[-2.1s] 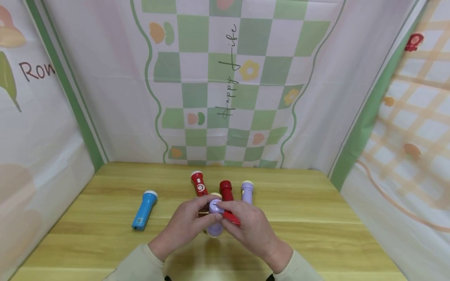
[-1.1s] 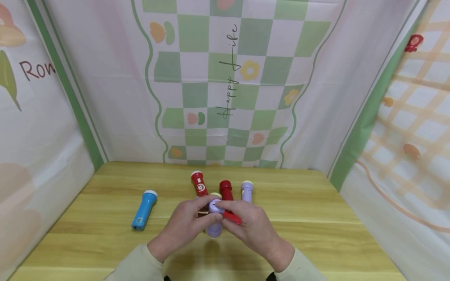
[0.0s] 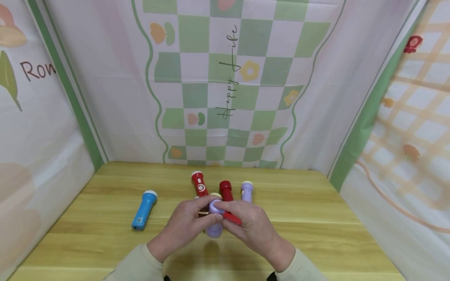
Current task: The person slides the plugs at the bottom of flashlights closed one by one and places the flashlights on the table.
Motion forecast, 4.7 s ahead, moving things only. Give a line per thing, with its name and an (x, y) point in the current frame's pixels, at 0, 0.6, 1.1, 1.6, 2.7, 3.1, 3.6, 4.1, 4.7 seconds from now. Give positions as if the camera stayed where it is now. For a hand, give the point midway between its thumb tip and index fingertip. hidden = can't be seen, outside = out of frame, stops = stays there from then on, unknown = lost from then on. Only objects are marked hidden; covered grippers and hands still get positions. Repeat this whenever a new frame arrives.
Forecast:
lavender flashlight with cream rim: (214, 219) (215, 218) (215, 219) (214, 220) (214, 218) (214, 217) (212, 214) (200, 206) (190, 205)
left hand: (233, 209) (233, 209) (233, 210) (232, 211) (231, 209) (229, 208) (227, 207) (217, 203) (206, 203)
right hand: (226, 215) (226, 214) (225, 215) (224, 215) (223, 214) (224, 209) (225, 206) (237, 195) (250, 185)

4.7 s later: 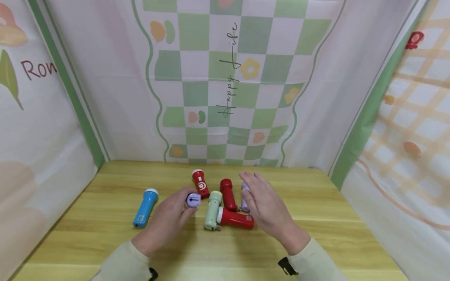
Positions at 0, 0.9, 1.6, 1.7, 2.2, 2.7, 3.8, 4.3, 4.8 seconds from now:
lavender flashlight with cream rim: (191, 203) (181, 206) (176, 204) (175, 204) (172, 206) (169, 207) (162, 207) stops
left hand: (206, 201) (194, 204) (191, 207) (191, 210) (184, 216) (186, 220) (173, 219) stops
right hand: (251, 182) (253, 183) (247, 189) (245, 190) (241, 199) (239, 203) stops

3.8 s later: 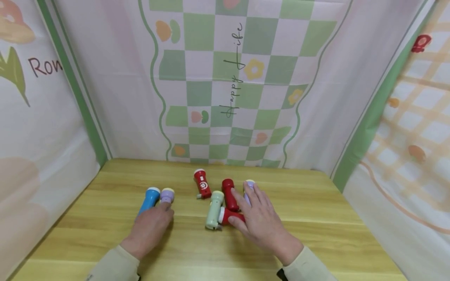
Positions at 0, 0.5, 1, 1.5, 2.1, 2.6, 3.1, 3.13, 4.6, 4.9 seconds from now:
left hand: (175, 218) (173, 215) (172, 216) (174, 216) (172, 219) (172, 219) (183, 207) (184, 206) (210, 188) (212, 189)

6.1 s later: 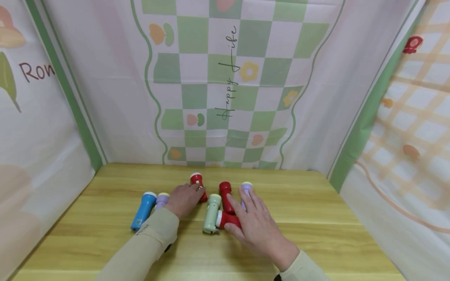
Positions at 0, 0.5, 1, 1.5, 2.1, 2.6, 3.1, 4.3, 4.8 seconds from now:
red flashlight with white rim and round logo: (199, 188) (198, 191) (198, 194) (197, 194) (195, 196) (194, 198) (191, 201) (185, 206) (188, 207)
left hand: (209, 194) (209, 198) (205, 201) (205, 198) (204, 199) (204, 203) (202, 205) (198, 207) (203, 212)

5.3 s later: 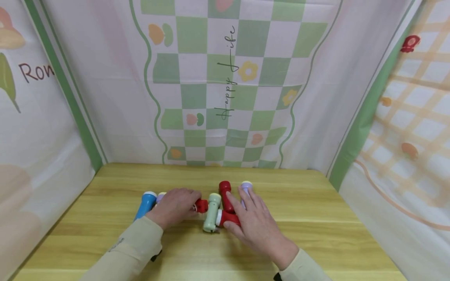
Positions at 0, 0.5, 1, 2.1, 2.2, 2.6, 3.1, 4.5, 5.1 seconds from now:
red flashlight with white rim and round logo: (192, 206) (198, 206) (204, 207) (211, 214) (212, 215) (215, 218) (218, 220) (221, 220) (221, 219)
left hand: (207, 208) (213, 207) (218, 208) (228, 213) (228, 213) (230, 214) (232, 215) (237, 214) (236, 213)

